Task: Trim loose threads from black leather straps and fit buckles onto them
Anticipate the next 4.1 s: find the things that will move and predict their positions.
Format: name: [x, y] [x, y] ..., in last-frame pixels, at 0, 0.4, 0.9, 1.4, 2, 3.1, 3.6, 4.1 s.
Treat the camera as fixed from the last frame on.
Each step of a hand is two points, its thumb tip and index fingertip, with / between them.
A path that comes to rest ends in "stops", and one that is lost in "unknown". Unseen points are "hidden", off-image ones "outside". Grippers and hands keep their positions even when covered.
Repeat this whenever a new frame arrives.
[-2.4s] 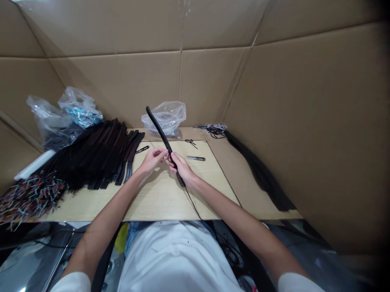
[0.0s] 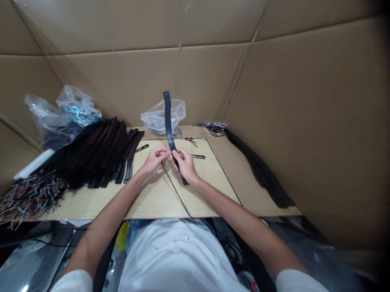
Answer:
black leather strap: [170, 140] [169, 138] [167, 147] [164, 144] [162, 143] [161, 136] [158, 134] [165, 137]
left hand: [173, 152]/[170, 155] [175, 153]/[170, 156] [174, 158]/[175, 150] [173, 154]/[170, 148] [170, 151]/[169, 144] [170, 153]/[170, 150] [172, 154]/[164, 155] [172, 153]/[167, 155]
right hand: [172, 150]/[174, 157] [173, 150]/[174, 157] [172, 151]/[169, 157] [172, 151]/[169, 152] [167, 156]/[170, 154] [172, 152]/[169, 150] [171, 153]/[167, 160] [170, 151]/[168, 161]

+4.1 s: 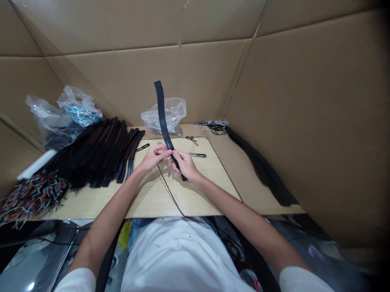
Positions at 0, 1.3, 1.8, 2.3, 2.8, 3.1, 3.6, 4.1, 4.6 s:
black leather strap: [166, 136] [175, 136] [183, 129] [176, 133] [178, 133] [175, 135] [174, 135] [171, 136] [165, 139]
thin black cord: [169, 188] [180, 188] [174, 191] [175, 194] [170, 189] [169, 189] [170, 189] [172, 189] [175, 189]
left hand: [173, 152]/[168, 154] [176, 150]/[173, 157] [179, 155]/[168, 162] [180, 162]/[170, 171] [172, 149]/[156, 157] [170, 146]/[154, 155] [168, 145]/[152, 154] [175, 150]/[159, 155] [176, 150]/[169, 154]
right hand: [171, 150]/[168, 160] [177, 145]/[177, 154] [184, 143]/[182, 148] [179, 145]/[177, 149] [179, 144]/[177, 149] [176, 145]/[177, 151] [176, 145]/[176, 151] [174, 148]/[176, 154] [170, 152]/[169, 158]

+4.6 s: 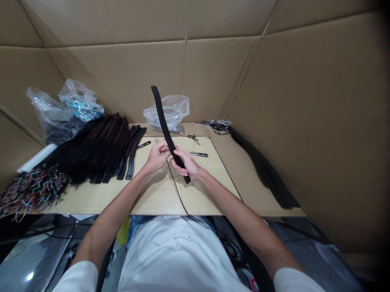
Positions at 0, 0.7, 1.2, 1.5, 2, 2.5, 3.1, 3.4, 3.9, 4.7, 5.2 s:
black leather strap: [168, 136] [163, 129] [166, 127] [156, 130] [164, 123] [177, 121] [168, 133] [176, 129] [163, 135] [157, 124] [164, 121]
left hand: [179, 149]/[171, 152] [169, 145]/[158, 149] [175, 144]/[162, 150] [175, 145]/[171, 147] [172, 142]/[160, 150] [172, 143]/[163, 151] [177, 151]/[180, 148] [176, 148]/[176, 151] [178, 152]/[176, 152] [173, 147]/[172, 147] [174, 146]/[170, 149]
right hand: [172, 150]/[170, 156] [175, 147]/[174, 151] [176, 145]/[174, 152] [173, 146]/[170, 153] [174, 146]/[171, 154] [178, 142]/[173, 154] [172, 148]/[170, 167] [181, 142]/[177, 159] [174, 151]/[171, 170] [171, 149]/[170, 155] [176, 145]/[174, 157]

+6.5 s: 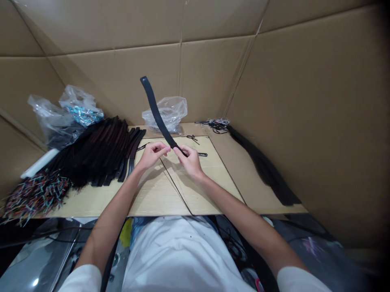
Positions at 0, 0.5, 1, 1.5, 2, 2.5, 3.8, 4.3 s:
black leather strap: [161, 123] [157, 128] [152, 132] [160, 121] [160, 135] [160, 134] [153, 132] [155, 129]
right hand: [172, 149]/[176, 154] [173, 150]/[173, 163] [172, 149]/[167, 164] [173, 148]/[170, 158] [172, 147]/[168, 162] [172, 150]/[171, 159] [171, 153]/[172, 154] [170, 153]/[172, 162]

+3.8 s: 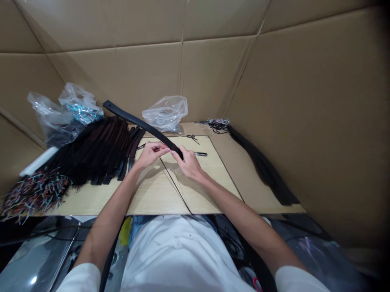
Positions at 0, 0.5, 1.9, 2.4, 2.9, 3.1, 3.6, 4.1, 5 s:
black leather strap: [154, 131] [156, 128] [155, 127] [155, 128] [154, 127] [162, 127] [154, 130] [146, 129] [162, 142]
left hand: [171, 150]/[168, 152] [171, 151]/[169, 150] [171, 148]/[167, 151] [171, 149]/[167, 150] [170, 147]/[165, 151] [171, 148]/[168, 149] [170, 146]/[165, 148] [171, 151]/[159, 153] [169, 147]/[168, 146]
right hand: [172, 152]/[172, 153] [171, 152]/[172, 161] [171, 149]/[170, 155] [175, 147]/[174, 159] [174, 147]/[172, 157] [176, 146]/[174, 161] [174, 145]/[173, 158] [173, 148]/[171, 159] [170, 150]/[167, 159]

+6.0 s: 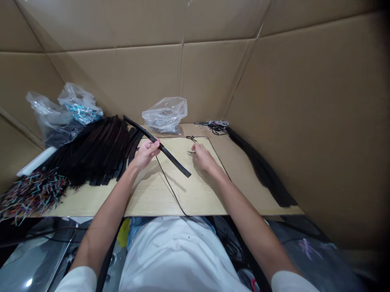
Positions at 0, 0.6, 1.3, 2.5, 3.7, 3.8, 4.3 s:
metal thread snips: [194, 154] [174, 151] [178, 154] [170, 156] stops
left hand: [160, 142]/[159, 144] [158, 147]/[158, 147] [165, 144]/[157, 153] stops
right hand: [194, 155]/[190, 152] [173, 150]/[169, 151] [169, 153]/[172, 157] [167, 157]/[169, 156] [165, 156]/[167, 154] [166, 157]/[166, 154] [166, 158]/[165, 158]

